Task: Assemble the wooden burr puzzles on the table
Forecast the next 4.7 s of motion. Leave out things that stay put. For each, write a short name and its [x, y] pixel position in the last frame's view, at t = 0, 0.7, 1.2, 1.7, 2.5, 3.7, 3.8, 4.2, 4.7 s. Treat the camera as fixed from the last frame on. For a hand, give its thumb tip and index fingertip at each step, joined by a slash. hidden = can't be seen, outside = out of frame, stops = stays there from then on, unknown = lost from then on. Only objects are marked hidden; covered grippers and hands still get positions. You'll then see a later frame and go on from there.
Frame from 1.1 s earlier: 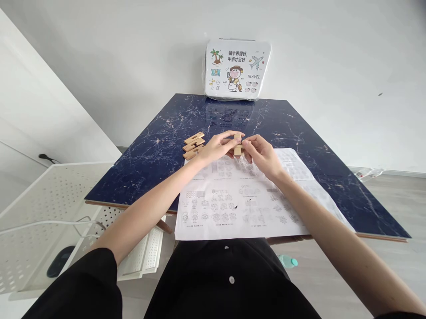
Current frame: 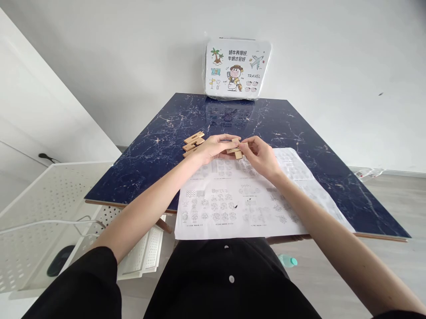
chunky wooden burr puzzle: [235, 151] [236, 151] [234, 150] [235, 154] [243, 140] [241, 151] [241, 151] [243, 150] [237, 155]
notched wooden block: hidden hidden [252, 136] [252, 137] [265, 131] [265, 130] [265, 131] [263, 131] hidden
left hand: [241, 143]/[242, 140] [241, 145]/[241, 142] [239, 143]/[240, 144] [241, 145]/[242, 144] [244, 138]/[242, 145] [246, 144]/[251, 147] [245, 143]/[251, 145] [248, 141]/[242, 153] [247, 141]/[244, 154]
right hand: [240, 144]/[242, 147] [240, 144]/[244, 148] [261, 131]/[260, 139] [262, 129]/[261, 139] [265, 126]/[268, 138] [269, 124]/[271, 138] [268, 125]/[270, 138] [267, 124]/[268, 140] [241, 144]/[245, 150]

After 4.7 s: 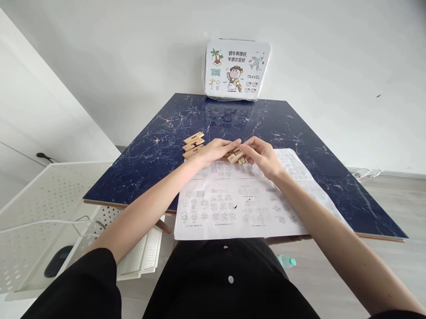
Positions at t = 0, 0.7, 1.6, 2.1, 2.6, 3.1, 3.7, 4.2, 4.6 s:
chunky wooden burr puzzle: [237, 155] [242, 152] [236, 144] [237, 142] [235, 138] stops
left hand: [246, 141]/[243, 155] [246, 148]/[245, 152] [234, 140]/[235, 138] [237, 139]/[235, 137] [235, 135]/[235, 134] [234, 133]/[234, 133] [235, 132]/[235, 130] stops
right hand: [241, 144]/[244, 151] [244, 139]/[245, 147] [243, 147]/[246, 151] [243, 141]/[240, 148] [246, 139]/[243, 143] [247, 138]/[246, 144] [247, 138]/[240, 140] [245, 141]/[238, 139] [245, 142]/[244, 137]

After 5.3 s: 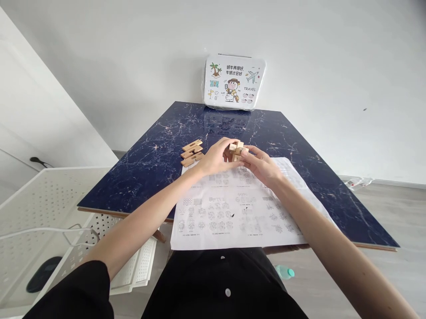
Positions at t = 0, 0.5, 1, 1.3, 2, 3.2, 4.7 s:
chunky wooden burr puzzle: [236, 151] [238, 153] [249, 144] [282, 154] [300, 161] stops
flat wooden piece with side notch: [192, 145] [192, 145] [192, 145] [192, 145] [192, 145] [215, 150] [224, 158]
flat slotted wooden piece: [192, 152] [192, 152] [192, 152] [192, 152] [192, 152] hidden [238, 165]
left hand: [245, 164]/[244, 144] [246, 163]/[243, 148] [242, 160]/[238, 140] [239, 161]/[237, 149] [232, 161]/[234, 158] [226, 159]/[221, 150] [226, 146]/[217, 161]
right hand: [243, 150]/[239, 149] [246, 148]/[241, 158] [258, 138]/[250, 153] [271, 140]/[273, 151] [243, 149]/[247, 155] [239, 151]/[243, 157] [240, 155]/[240, 159]

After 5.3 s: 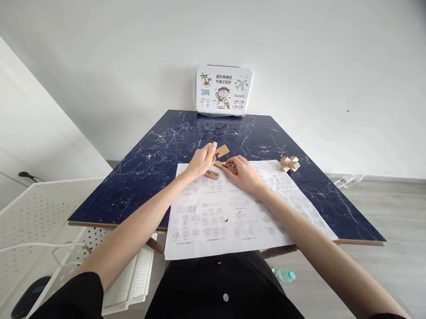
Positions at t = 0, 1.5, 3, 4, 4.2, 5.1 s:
flat wooden piece with side notch: [218, 154] [224, 154] [222, 160] [228, 157] [223, 157] [221, 163]
flat slotted wooden piece: [225, 166] [231, 150] [231, 153] [251, 145] [248, 146] [238, 148]
left hand: [217, 144]/[211, 157] [224, 154]/[224, 157] [225, 154]/[226, 154] [227, 158]/[226, 157] [220, 156]/[220, 158] [222, 165]/[206, 173]
right hand: [224, 167]/[226, 166] [232, 157]/[227, 145] [232, 158]/[227, 149] [246, 150]/[247, 138] [246, 150]/[244, 140] [237, 155]/[233, 148]

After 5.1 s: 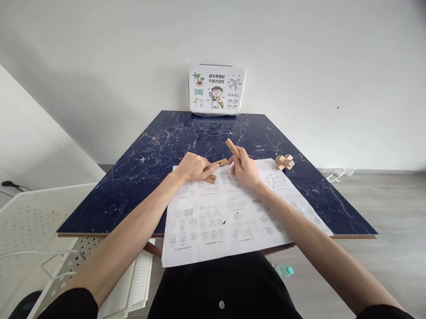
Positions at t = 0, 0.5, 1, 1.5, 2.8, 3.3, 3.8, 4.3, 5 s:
flat wooden piece with side notch: [217, 165] [209, 163] [209, 161] [210, 161] [212, 164] [212, 163] [213, 163] [215, 161] [222, 155]
flat slotted wooden piece: [234, 149] [229, 151] [218, 154] [220, 156] [220, 158] [221, 159] [222, 158] [221, 157] [231, 150]
left hand: [218, 166]/[203, 176] [202, 138]/[199, 160] [192, 137]/[197, 158] [194, 138]/[200, 156] [197, 145]/[202, 157] [196, 145]/[201, 157] [199, 147]/[203, 158] [204, 146]/[207, 158] [223, 149]/[218, 163]
right hand: [233, 156]/[229, 149] [229, 159]/[224, 151] [220, 164]/[213, 148] [217, 167]/[215, 145] [218, 166]/[213, 149] [219, 166]/[213, 149] [219, 163]/[215, 148] [217, 163]/[214, 150] [228, 155]/[226, 140]

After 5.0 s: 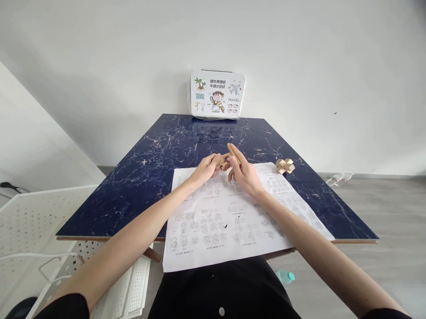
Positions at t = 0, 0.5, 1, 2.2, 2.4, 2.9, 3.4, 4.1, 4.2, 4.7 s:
flat wooden piece with side notch: [224, 158] [231, 158] [232, 157] [218, 146] [212, 145] [215, 143] [212, 144] [219, 147] [220, 147] [223, 149]
flat slotted wooden piece: [233, 153] [226, 159] [226, 160] [216, 149] [210, 148] [213, 147] [211, 147] [214, 149] [215, 149] [217, 150]
flat slotted wooden piece: [215, 170] [215, 170] [215, 170] [215, 170] [215, 170] [220, 169] [228, 158] [230, 149] [230, 150] [227, 153]
left hand: [225, 152]/[220, 166] [223, 159]/[223, 168] [226, 158]/[223, 169] [215, 148]/[215, 158] [208, 147]/[208, 157] [213, 147]/[214, 156] [213, 148]/[214, 156] [221, 152]/[219, 158] [221, 152]/[220, 158] [222, 156]/[220, 161]
right hand: [230, 158]/[228, 144] [221, 167]/[220, 150] [221, 168]/[219, 150] [225, 164]/[226, 145] [226, 166]/[223, 154] [220, 172]/[222, 170] [230, 162]/[233, 169] [233, 152]/[232, 165] stops

